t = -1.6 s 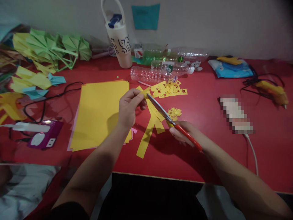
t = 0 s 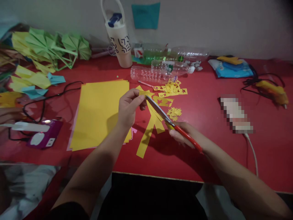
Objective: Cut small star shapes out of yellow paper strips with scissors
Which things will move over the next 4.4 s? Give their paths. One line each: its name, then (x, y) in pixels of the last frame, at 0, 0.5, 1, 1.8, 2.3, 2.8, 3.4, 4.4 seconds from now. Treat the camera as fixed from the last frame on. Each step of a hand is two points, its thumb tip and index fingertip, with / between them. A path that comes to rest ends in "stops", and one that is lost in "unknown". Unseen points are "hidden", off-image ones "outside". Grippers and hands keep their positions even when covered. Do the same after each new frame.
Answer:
yellow paper strip with star cutouts: (158, 100) (158, 101) (158, 101) (158, 103) (157, 103) (156, 95) (156, 94) (156, 101)
left hand: (145, 96)/(142, 100) (145, 96)/(142, 100) (146, 98)/(142, 100) (145, 98)/(142, 101) (143, 97)/(141, 103) (148, 100)/(146, 106) (148, 100)/(147, 107) (146, 97)/(142, 103)

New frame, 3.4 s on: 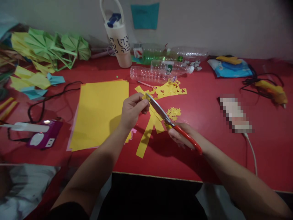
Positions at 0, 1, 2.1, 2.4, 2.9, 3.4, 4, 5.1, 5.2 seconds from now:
yellow paper strip with star cutouts: (155, 94) (156, 101) (144, 98) (143, 98) (143, 99) (142, 98) (144, 96) stops
left hand: (148, 100)/(146, 107) (145, 97)/(142, 103) (143, 98)/(139, 101) (142, 99)/(137, 100) (141, 100)/(137, 101) (141, 99)/(140, 100) (146, 99)/(144, 102) (148, 99)/(145, 104) (148, 99)/(144, 104)

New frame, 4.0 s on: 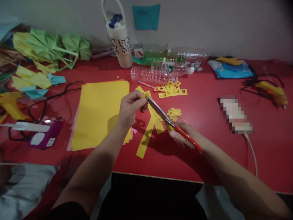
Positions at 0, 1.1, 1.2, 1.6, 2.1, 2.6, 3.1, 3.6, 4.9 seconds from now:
left hand: (147, 99)/(144, 102) (148, 100)/(145, 105) (148, 100)/(145, 105) (146, 98)/(142, 101) (144, 100)/(141, 103) (146, 106)/(142, 109) (152, 103)/(148, 106) (146, 100)/(144, 101) (144, 101)/(142, 104)

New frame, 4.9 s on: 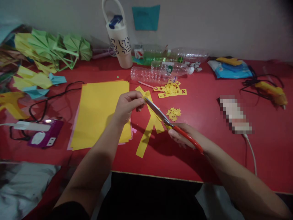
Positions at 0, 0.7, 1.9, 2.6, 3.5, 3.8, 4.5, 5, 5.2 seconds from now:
red-handled scissors: (170, 124) (170, 124) (170, 124) (170, 123) (169, 123) (179, 115) (184, 107) (180, 104) (198, 100)
yellow paper strip with star cutouts: (143, 100) (143, 100) (146, 100) (148, 101) (148, 105) (148, 116) (153, 128) (153, 120) (158, 112)
left hand: (144, 101)/(142, 104) (143, 102)/(141, 104) (147, 102)/(144, 107) (148, 101)/(145, 107) (147, 102)/(145, 107) (153, 106)/(150, 111) (167, 116)/(165, 121) (159, 107)/(159, 112) (159, 107)/(163, 103)
right hand: (162, 132)/(177, 136) (163, 133)/(177, 137) (164, 133)/(176, 136) (162, 131)/(175, 137) (161, 132)/(176, 137) (166, 123)/(177, 128) (177, 116)/(180, 118) (177, 112)/(185, 115) (186, 103)/(189, 108)

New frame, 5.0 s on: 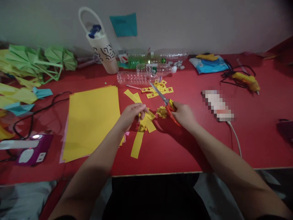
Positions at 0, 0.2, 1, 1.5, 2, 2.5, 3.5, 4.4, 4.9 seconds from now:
red-handled scissors: (167, 103) (182, 96) (176, 97) (174, 100) (175, 99) (169, 107) (176, 100) (159, 118) (160, 119)
yellow paper strip with star cutouts: (143, 120) (146, 112) (157, 93) stops
plain yellow paper strip: (140, 105) (140, 105) (142, 105) (140, 105) (141, 106) (152, 114) (147, 121) (130, 101) (129, 101)
left hand: (147, 108)/(147, 113) (146, 108)/(149, 104) (147, 105)/(148, 105) (148, 114)/(149, 113) (141, 106)/(141, 109) (151, 112)/(149, 114) (146, 122)/(144, 126) (136, 99)/(134, 102) (138, 101)/(135, 103)
right hand: (165, 110)/(173, 112) (172, 101)/(175, 105) (168, 103)/(172, 107) (166, 105)/(171, 109) (168, 106)/(172, 109) (159, 114)/(165, 117) (163, 108)/(169, 112) (152, 130)/(163, 129) (154, 128)/(164, 131)

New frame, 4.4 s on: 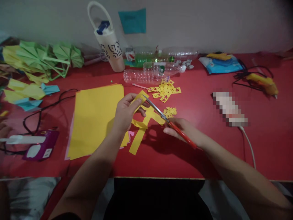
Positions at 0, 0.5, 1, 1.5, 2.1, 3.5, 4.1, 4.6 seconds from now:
plain yellow paper strip: (139, 101) (139, 101) (138, 102) (138, 102) (138, 102) (138, 102) (139, 105) (141, 108)
left hand: (144, 98)/(141, 102) (145, 101)/(142, 103) (146, 103)/(143, 104) (147, 103)/(142, 105) (145, 103)/(141, 105) (148, 103)/(142, 105) (144, 100)/(143, 107) (144, 102)/(143, 111)

